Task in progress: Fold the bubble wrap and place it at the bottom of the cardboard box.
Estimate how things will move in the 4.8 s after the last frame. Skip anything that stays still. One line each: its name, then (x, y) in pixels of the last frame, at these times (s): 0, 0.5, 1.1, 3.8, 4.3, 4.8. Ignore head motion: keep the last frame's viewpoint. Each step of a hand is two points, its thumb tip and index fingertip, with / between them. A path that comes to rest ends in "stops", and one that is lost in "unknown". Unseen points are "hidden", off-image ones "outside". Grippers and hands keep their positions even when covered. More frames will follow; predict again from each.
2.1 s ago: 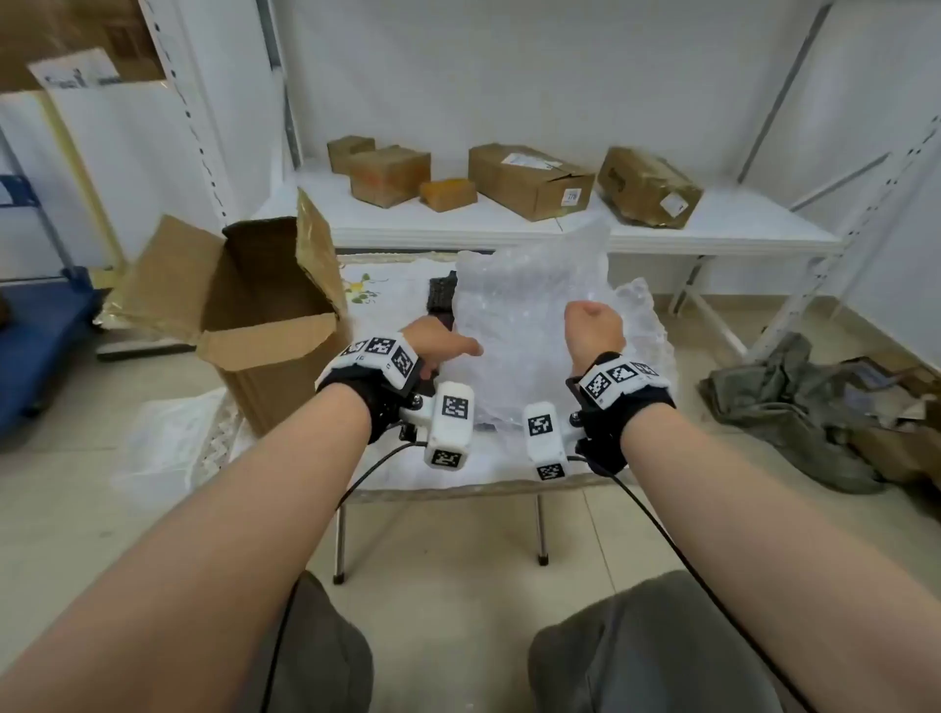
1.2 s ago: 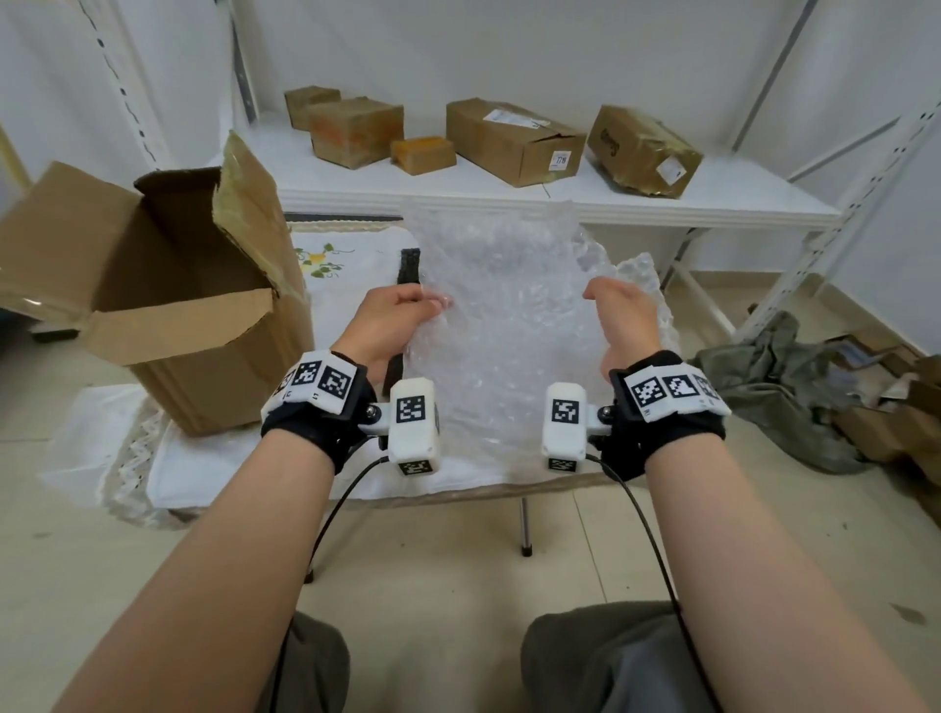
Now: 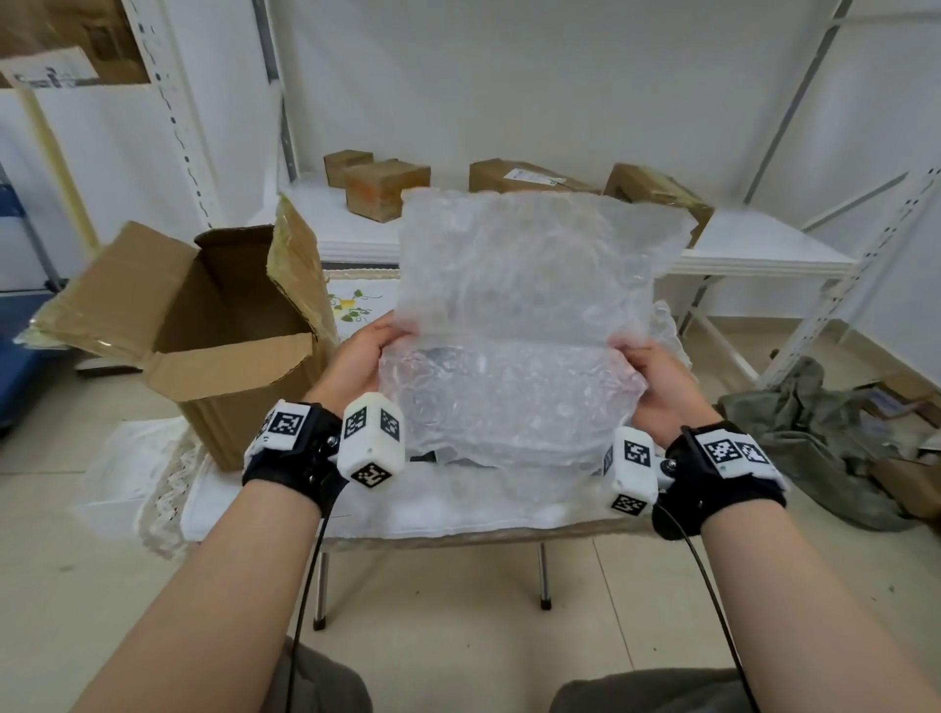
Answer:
clear bubble wrap sheet: (522, 326) (507, 383) (517, 371) hidden (377, 241) (360, 238)
left hand: (403, 330)/(427, 324) (419, 334)/(425, 330) (432, 344)/(436, 359) (317, 336)/(296, 330) unknown
right hand: (608, 354)/(597, 344) (590, 368)/(600, 323) (575, 374)/(593, 367) unknown

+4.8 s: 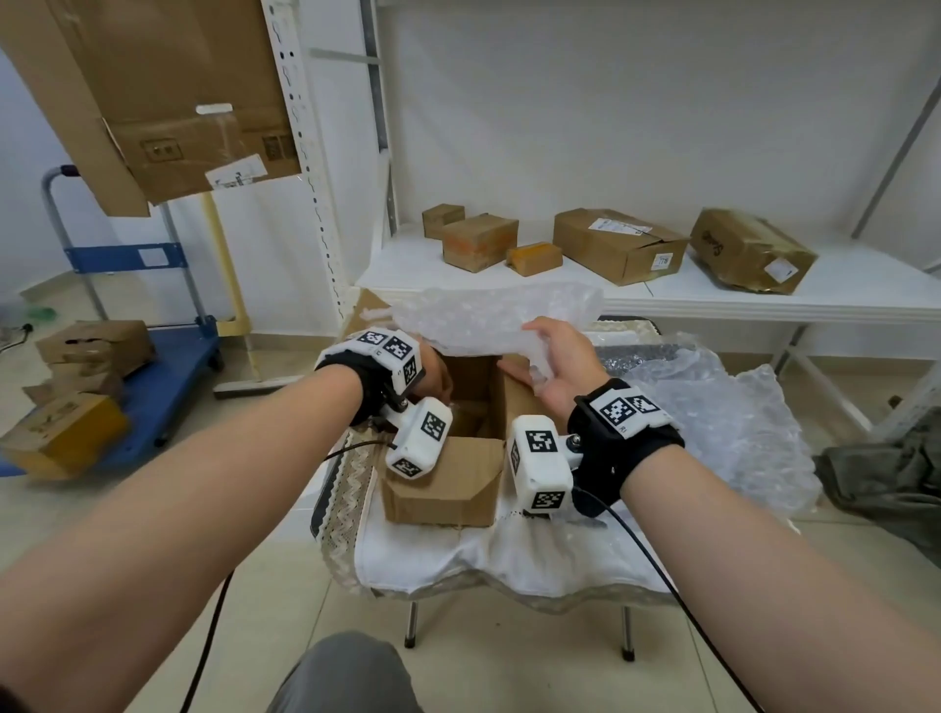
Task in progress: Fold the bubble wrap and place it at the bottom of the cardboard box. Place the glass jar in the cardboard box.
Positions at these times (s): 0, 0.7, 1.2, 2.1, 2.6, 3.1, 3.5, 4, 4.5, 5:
clear bubble wrap sheet: (482, 318) (442, 340) (440, 344) (452, 410) (438, 401) (447, 404) (437, 407) (446, 415) stops
amber glass jar: hidden hidden hidden (464, 313) (488, 327) (482, 331) (477, 335) (467, 343) (476, 331) (464, 341)
left hand: (436, 410)/(435, 415) (396, 331)/(398, 341) (423, 300)/(406, 317) (479, 270)/(466, 265) (429, 376)/(431, 383) (403, 407)/(421, 385) (395, 392)/(422, 380) (399, 417)/(418, 407) (423, 421)/(419, 432) (438, 451)/(411, 428)
right hand: (520, 329)/(524, 320) (426, 391)/(460, 366) (412, 375)/(455, 340) (427, 296)/(477, 281) (453, 307)/(489, 303) (462, 320)/(489, 319) (458, 321)/(486, 321) (436, 326)/(458, 325) (456, 310)/(484, 311) (437, 325)/(471, 320)

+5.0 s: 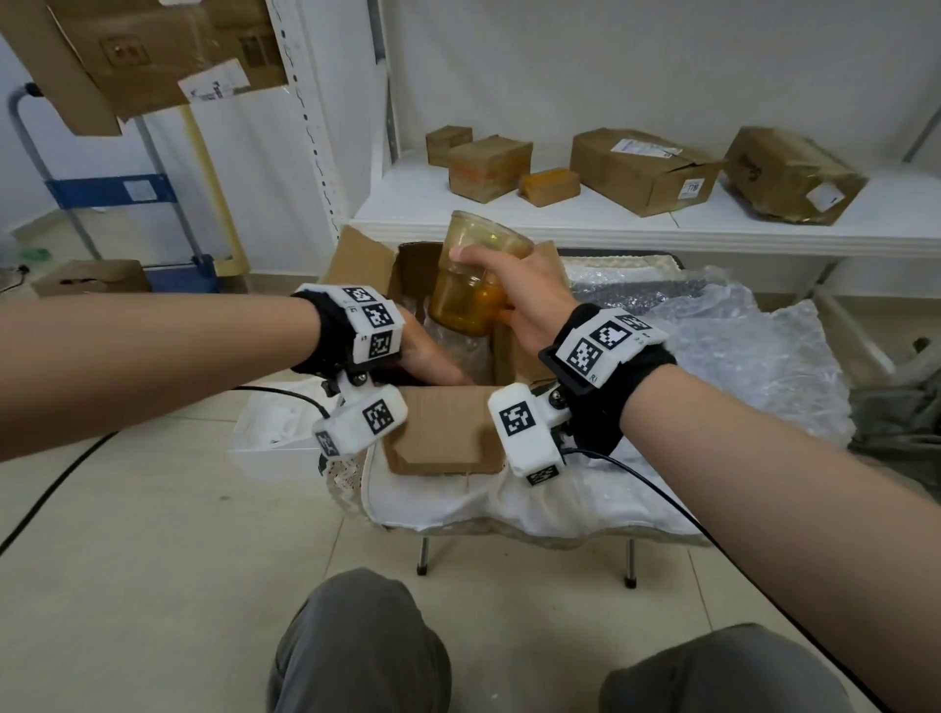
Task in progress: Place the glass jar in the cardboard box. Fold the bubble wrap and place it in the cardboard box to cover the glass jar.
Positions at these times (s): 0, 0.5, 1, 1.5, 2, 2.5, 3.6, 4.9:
clear bubble wrap sheet: (463, 353) (411, 351) stops
amber glass jar: (475, 273) (449, 327) (422, 352) (439, 356) (448, 351) stops
clear bubble wrap sheet: (743, 365) (743, 365) (743, 365) (743, 365) (743, 365) (743, 365) (743, 365) (816, 311)
left hand: (448, 392)/(419, 368) (408, 344)/(393, 332) (413, 335)/(425, 281) (387, 371)/(405, 376) (381, 370)/(423, 369) (462, 292)/(469, 276) (616, 441)/(620, 423) (710, 396)/(682, 382)
right hand: (446, 253)/(483, 249) (410, 314)/(478, 287) (406, 339)/(439, 334) (435, 351)/(448, 345) (435, 321)/(442, 321) (484, 235)/(473, 233) (684, 391)/(681, 391) (751, 373)/(748, 357)

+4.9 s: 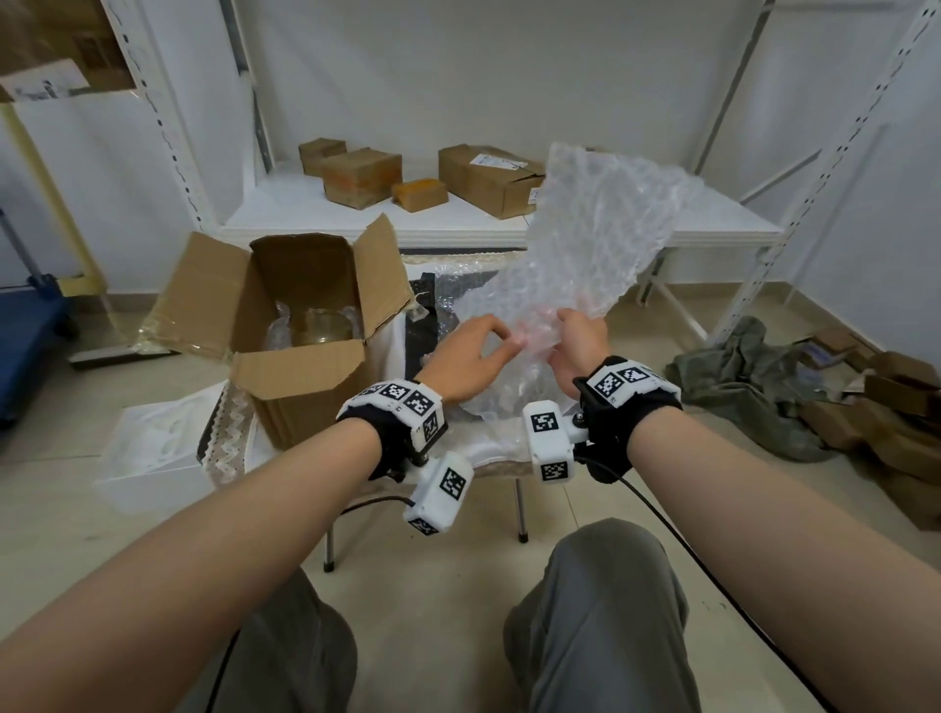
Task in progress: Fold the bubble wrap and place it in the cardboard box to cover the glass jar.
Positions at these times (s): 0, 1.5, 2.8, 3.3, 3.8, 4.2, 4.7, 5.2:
clear bubble wrap sheet: (573, 265) (488, 336) (495, 331) (507, 332) (484, 339) (494, 356) (497, 358) (534, 330)
left hand: (523, 339)/(510, 335) (484, 342)/(484, 345) (467, 324)/(455, 345) (449, 344)/(463, 330) (419, 330)/(427, 329) (472, 321)/(472, 337) (488, 351)/(476, 335) (528, 320)/(522, 316)
right hand: (557, 322)/(558, 313) (528, 368)/(506, 349) (524, 333)/(520, 332) (533, 355)/(525, 343) (545, 318)/(502, 331) (515, 361)/(536, 315) (529, 325)/(518, 334) (552, 327)/(532, 323)

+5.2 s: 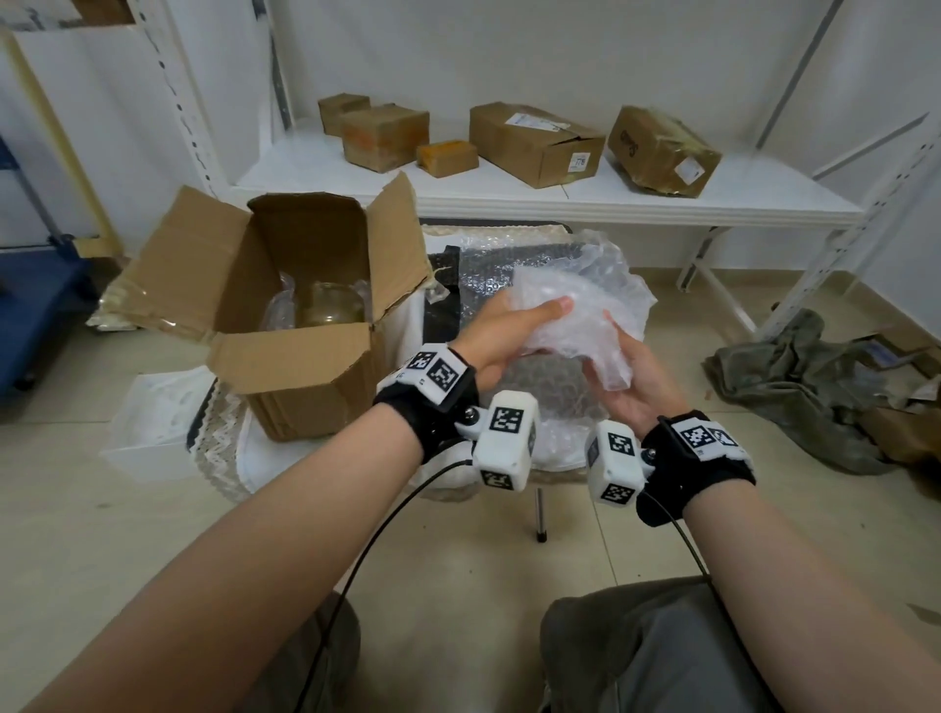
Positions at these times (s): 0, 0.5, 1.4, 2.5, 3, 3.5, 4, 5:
clear bubble wrap sheet: (576, 319) (433, 135) (301, 278) (303, 312) hidden hidden hidden hidden
left hand: (570, 307)/(561, 301) (413, 138)/(400, 108) (286, 341)/(285, 314) (272, 334)/(263, 337) (260, 335)/(265, 346) (288, 339)/(272, 343) (245, 333)/(274, 360) (429, 240)/(426, 254)
right hand: (597, 317)/(572, 310) (456, 144)/(470, 141) (287, 305)/(299, 296) (330, 314)/(327, 323) (333, 325)/(333, 325) (320, 319)/(322, 331) (322, 319)/(321, 333) (440, 203)/(434, 214)

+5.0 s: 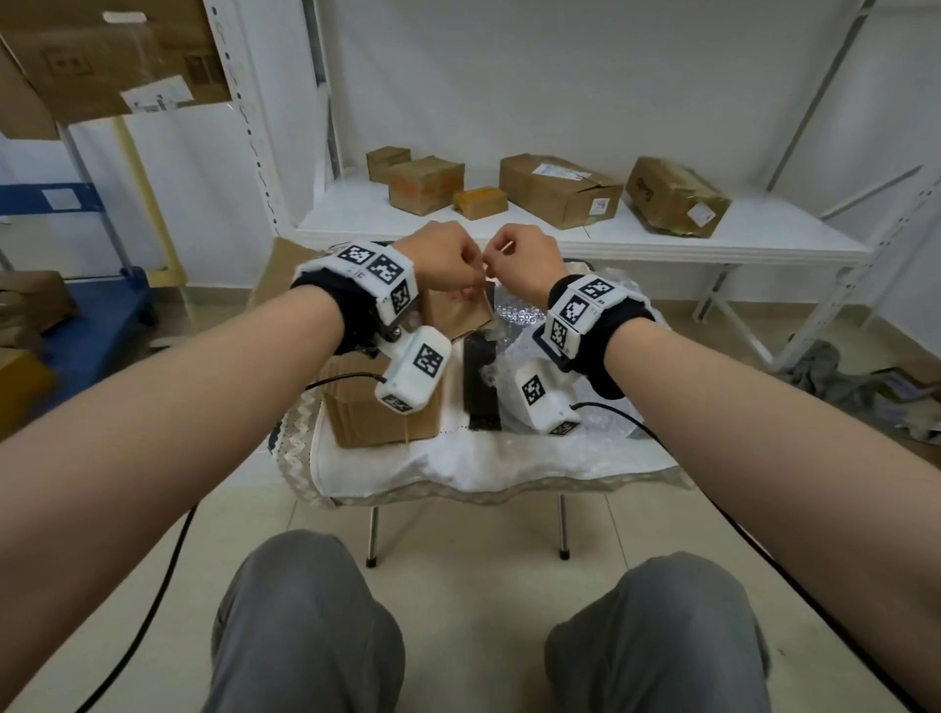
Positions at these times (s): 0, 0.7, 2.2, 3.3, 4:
clear bubble wrap sheet: (529, 360) (529, 360) (579, 354) (595, 369) (594, 396)
left hand: (483, 281)/(480, 292) (536, 419)/(550, 398) (596, 359)/(595, 359) (550, 379)/(559, 373) (550, 391)/(538, 358)
right hand: (491, 251)/(486, 259) (575, 349)/(573, 376) (610, 339)/(571, 351) (626, 358)/(606, 355) (620, 369)/(606, 370)

